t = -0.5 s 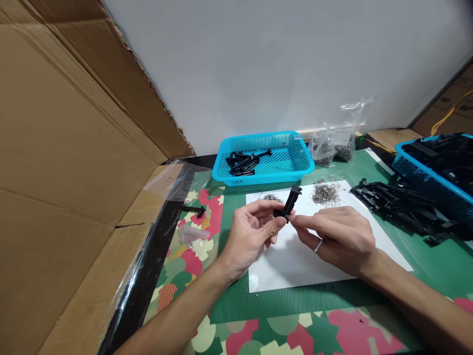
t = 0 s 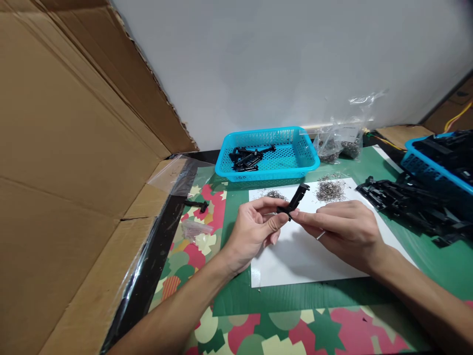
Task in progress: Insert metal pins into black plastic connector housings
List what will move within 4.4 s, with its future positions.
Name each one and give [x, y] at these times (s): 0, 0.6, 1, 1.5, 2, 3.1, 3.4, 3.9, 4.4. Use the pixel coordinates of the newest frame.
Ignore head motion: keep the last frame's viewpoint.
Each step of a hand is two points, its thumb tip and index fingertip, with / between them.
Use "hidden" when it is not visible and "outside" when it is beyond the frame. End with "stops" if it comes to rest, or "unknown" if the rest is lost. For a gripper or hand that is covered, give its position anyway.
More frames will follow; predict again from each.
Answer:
black plastic connector housing: [296, 200] [302, 207] [300, 214] [296, 215] [311, 232] [305, 237] [305, 237] [306, 238] [312, 224]
thin metal rod tool: [321, 235] [325, 234] [325, 233] [328, 222] [331, 210] hidden hidden hidden [343, 211]
left hand: [293, 214]/[288, 205] [291, 209]/[294, 213] [285, 202]/[300, 216] [296, 221]/[290, 213] [302, 238]/[306, 232] [302, 242]/[306, 233] [302, 241]/[306, 237] [299, 240]/[306, 244] [303, 232]/[299, 225]
right hand: [306, 217]/[294, 219] [304, 220]/[299, 216] [313, 213]/[295, 217] [303, 216]/[298, 218] [343, 184]/[307, 202] [297, 201]/[317, 235] [297, 203]/[318, 236] [299, 206]/[317, 239] [365, 171]/[355, 215]

